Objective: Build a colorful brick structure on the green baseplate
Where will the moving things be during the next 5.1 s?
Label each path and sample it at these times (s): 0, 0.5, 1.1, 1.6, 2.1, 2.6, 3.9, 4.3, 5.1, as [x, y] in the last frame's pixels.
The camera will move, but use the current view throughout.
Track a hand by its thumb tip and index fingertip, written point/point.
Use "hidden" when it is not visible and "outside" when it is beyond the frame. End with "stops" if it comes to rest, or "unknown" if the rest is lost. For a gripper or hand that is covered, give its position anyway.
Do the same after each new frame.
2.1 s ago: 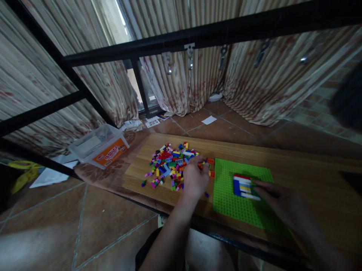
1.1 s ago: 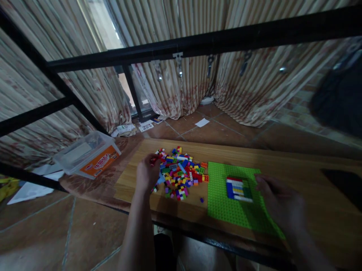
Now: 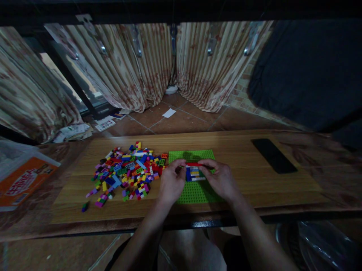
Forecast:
left hand: [184, 168]/[188, 162] [183, 167]/[185, 163] [184, 167]/[186, 163] [184, 167]/[186, 164] [184, 168]/[187, 165] [189, 171]/[186, 164] [188, 173]/[185, 164] [190, 172]/[183, 162] [109, 166]/[114, 157]

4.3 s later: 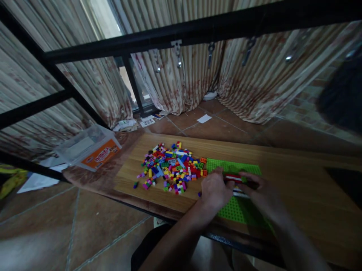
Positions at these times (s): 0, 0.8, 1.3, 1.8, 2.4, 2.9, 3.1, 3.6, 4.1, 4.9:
long red brick: hidden hidden hidden [157, 150] [234, 178] [236, 178] [238, 179] [233, 173] [233, 173] [236, 170]
left hand: [232, 182]/[224, 170] [156, 156]/[160, 150] [156, 158]/[159, 155] [153, 154]/[155, 152] [225, 175]/[229, 174] [230, 176]/[233, 174] [231, 175]/[233, 177] [188, 159]/[188, 154] [179, 163]/[179, 156] [180, 162]/[178, 161]
right hand: [239, 182]/[238, 175] [248, 174]/[245, 172] [248, 174]/[245, 172] [250, 173]/[247, 171] [247, 176]/[243, 171] [239, 183]/[234, 176] [239, 181]/[234, 176] [240, 177]/[237, 173] [240, 175]/[237, 173] [243, 174]/[240, 171]

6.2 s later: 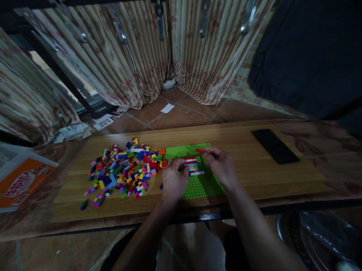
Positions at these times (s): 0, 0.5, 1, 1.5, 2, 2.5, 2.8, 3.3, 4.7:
long red brick: [200, 151] [199, 154] [198, 154] [197, 156] [190, 162] [188, 168] [190, 168] [190, 167] [188, 169]
left hand: [186, 167]/[187, 164] [187, 165]/[185, 161] [186, 164]/[184, 159] [187, 164]/[184, 160] [175, 159]/[178, 157] [183, 168]/[184, 164] [184, 167]/[183, 162] [183, 167]/[183, 162] [123, 161]/[126, 151]
right hand: [203, 153]/[202, 150] [205, 155]/[200, 151] [197, 160]/[197, 153] [197, 161]/[195, 155] [198, 162]/[193, 162] [195, 166]/[191, 168] [198, 160]/[197, 158] [196, 163]/[198, 157] [198, 155]/[198, 156]

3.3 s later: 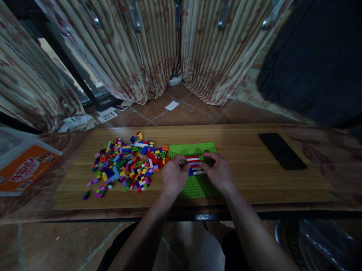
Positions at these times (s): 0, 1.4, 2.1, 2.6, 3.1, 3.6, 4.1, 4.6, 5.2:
long white brick: hidden hidden hidden [163, 148] [181, 157] [185, 161] [148, 147] [152, 155] [191, 158]
red and blue brick cluster: hidden hidden hidden [168, 149] [186, 156] [180, 164] [175, 170] [163, 182] [163, 182]
left hand: [187, 165]/[187, 160] [127, 155]/[130, 145] [134, 155]/[140, 149] [166, 154]/[169, 154] [184, 164]/[185, 167] [188, 168]/[190, 172] [145, 153]/[146, 160] [149, 158]/[153, 156] [179, 166]/[183, 159]
right hand: [200, 161]/[202, 156] [203, 154]/[203, 155] [203, 155]/[200, 155] [186, 156]/[184, 151] [184, 160]/[183, 158] [184, 158]/[184, 160] [168, 171]/[164, 170] [167, 169]/[163, 160] [196, 158]/[195, 154]

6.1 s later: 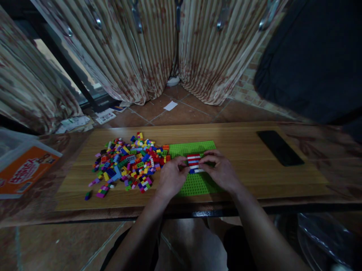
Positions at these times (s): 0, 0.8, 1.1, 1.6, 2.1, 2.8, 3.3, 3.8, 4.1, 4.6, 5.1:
long light blue brick: hidden hidden hidden [115, 176] [115, 176] [115, 176] [115, 176] [120, 172] [118, 171] [122, 172] [151, 166]
left hand: [188, 168]/[189, 161] [189, 163]/[190, 162] [189, 163]/[190, 163] [182, 157]/[185, 158] [116, 146]/[123, 148] [77, 157]/[82, 155] [114, 181]/[115, 169] [120, 176]/[118, 167] [121, 175]/[120, 166] [121, 176]/[121, 173] [150, 169]/[151, 168]
right hand: [200, 164]/[198, 164] [200, 163]/[201, 163] [200, 163]/[200, 163] [215, 147]/[214, 151] [187, 161]/[186, 161] [149, 187]/[144, 181] [149, 178]/[146, 178] [150, 176]/[145, 178] [153, 175]/[147, 176] [156, 175]/[151, 176] [162, 167]/[159, 162]

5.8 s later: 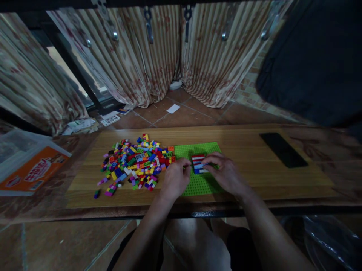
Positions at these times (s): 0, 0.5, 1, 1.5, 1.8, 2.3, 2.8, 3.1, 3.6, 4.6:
left hand: [189, 168]/[194, 167] [193, 168]/[195, 168] [194, 168]/[195, 168] [194, 168]/[195, 168] [183, 160]/[187, 163] [146, 151]/[148, 151] [146, 158]/[151, 159] [145, 159]/[150, 162] [157, 162]/[162, 160] [163, 166]/[161, 166]
right hand: [205, 165]/[201, 165] [204, 169]/[201, 167] [207, 164]/[207, 161] [206, 165]/[206, 161] [206, 159]/[205, 159] [177, 174]/[175, 175] [165, 170]/[160, 165] [164, 170]/[160, 169] [163, 168]/[162, 162] [164, 171]/[161, 164]

